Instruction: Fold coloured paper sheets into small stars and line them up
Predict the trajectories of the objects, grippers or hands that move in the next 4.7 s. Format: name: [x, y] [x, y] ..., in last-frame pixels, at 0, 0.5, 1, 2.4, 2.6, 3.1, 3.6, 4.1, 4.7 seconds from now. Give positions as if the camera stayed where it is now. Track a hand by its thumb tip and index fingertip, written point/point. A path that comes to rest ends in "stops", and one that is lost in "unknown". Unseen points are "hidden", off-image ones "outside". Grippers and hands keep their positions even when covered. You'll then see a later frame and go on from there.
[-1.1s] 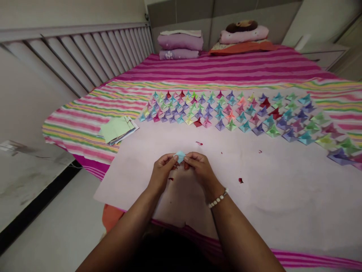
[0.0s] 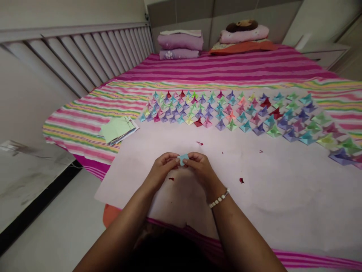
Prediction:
light blue paper star: [183, 159] [182, 160] [183, 163] [181, 163] [181, 161] [184, 157] [186, 155] [188, 154] [191, 149]
left hand: [181, 159]/[180, 158] [180, 160]/[179, 159] [179, 159]/[181, 162] [180, 159]/[178, 163] [180, 157]/[178, 164] [180, 161]/[180, 161] [183, 157]/[183, 155] [186, 153]/[188, 154] [190, 146]/[193, 148]
right hand: [183, 161]/[184, 160] [183, 161]/[183, 159] [185, 162]/[185, 160] [184, 159]/[185, 163] [184, 158]/[184, 160] [188, 155]/[189, 153] [190, 151]/[189, 153] [191, 150]/[190, 152] [194, 146]/[191, 148]

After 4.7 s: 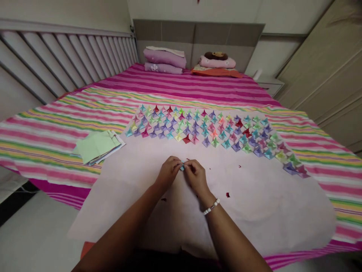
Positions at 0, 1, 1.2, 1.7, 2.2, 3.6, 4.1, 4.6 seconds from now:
light blue paper star: [182, 167] [180, 166] [181, 166] [181, 167] [181, 170] [270, 161] [281, 162] [282, 164]
left hand: [181, 164]/[184, 166] [176, 164]/[177, 163] [175, 165]/[178, 164] [176, 168]/[183, 166] [178, 168]/[181, 170] [167, 181]/[167, 174] unknown
right hand: [185, 165]/[183, 166] [185, 168]/[183, 169] [187, 168]/[184, 168] [189, 170]/[183, 168] [187, 173]/[181, 169] [269, 170]/[262, 168] [285, 171]/[277, 168] [283, 168]/[281, 161]

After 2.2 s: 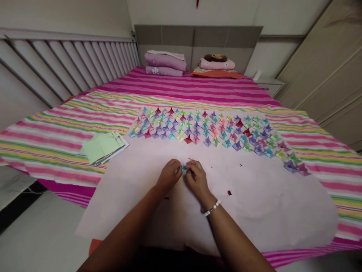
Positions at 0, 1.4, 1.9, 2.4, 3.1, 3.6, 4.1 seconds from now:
light blue paper star: [184, 168] [267, 159] [278, 161] [280, 162] [277, 165] stops
left hand: [180, 167]/[183, 169] [169, 180]/[170, 173] unknown
right hand: [190, 172]/[183, 168] [270, 169]/[262, 166] [286, 169]/[277, 167] [284, 166]/[282, 160] unknown

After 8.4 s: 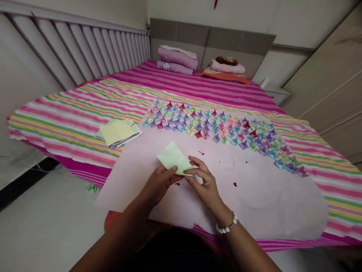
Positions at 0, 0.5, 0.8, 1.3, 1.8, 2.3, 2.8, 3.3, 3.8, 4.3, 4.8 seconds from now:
light green paper sheet: [175, 160] [180, 159] [182, 161] [187, 167] [189, 171] [190, 178] [184, 167] [185, 168] [178, 163] [183, 173] [185, 176]
left hand: [180, 167]/[183, 163] [182, 170]/[185, 168] [181, 168]/[183, 170] [181, 171]/[177, 162] [182, 171]/[182, 169] [182, 173]/[181, 178] [177, 168]/[176, 175] [177, 167]/[175, 175] [171, 163]/[169, 171] [179, 169]/[181, 178] [182, 171]/[185, 179]
right hand: [187, 176]/[184, 174] [188, 171]/[192, 163] [186, 173]/[189, 176] [186, 173]/[185, 167] [187, 171]/[187, 168] [186, 167]/[189, 169] [185, 172]/[183, 165] [186, 168]/[187, 171] [182, 175]/[184, 180] [194, 164]/[190, 167] [191, 164]/[189, 167]

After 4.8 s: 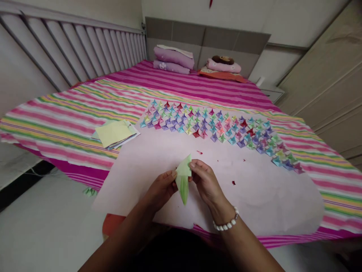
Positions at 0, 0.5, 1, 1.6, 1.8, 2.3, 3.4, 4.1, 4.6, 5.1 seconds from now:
light green paper sheet: [183, 176] [185, 177] [184, 174] [180, 181] [178, 180] [179, 178] [178, 169] [180, 172] [178, 177] [181, 170]
left hand: [180, 171]/[183, 180] [180, 172]/[175, 180] [182, 172]/[183, 171] [175, 179]/[179, 168] [179, 178]/[179, 169] [176, 176]/[175, 179] [170, 160]/[181, 164] [181, 173]/[181, 176] [175, 167]/[177, 171] [179, 175]/[180, 176]
right hand: [189, 164]/[187, 167] [185, 173]/[184, 164] [183, 173]/[182, 175] [184, 174]/[177, 172] [184, 175]/[175, 173] [185, 175]/[176, 171] [193, 166]/[183, 165] [181, 174]/[182, 174] [176, 182]/[177, 185] [182, 176]/[182, 175]

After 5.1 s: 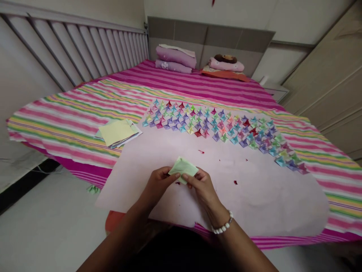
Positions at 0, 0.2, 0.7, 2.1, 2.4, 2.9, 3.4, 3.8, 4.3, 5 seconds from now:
right hand: [183, 175]/[184, 174] [187, 172]/[189, 169] [188, 172]/[190, 159] [191, 173]/[192, 164] [189, 175]/[188, 167] [189, 174]/[188, 171] [190, 174]/[190, 176] [190, 173]/[188, 167] [190, 176]/[187, 177] [189, 177]/[183, 175]

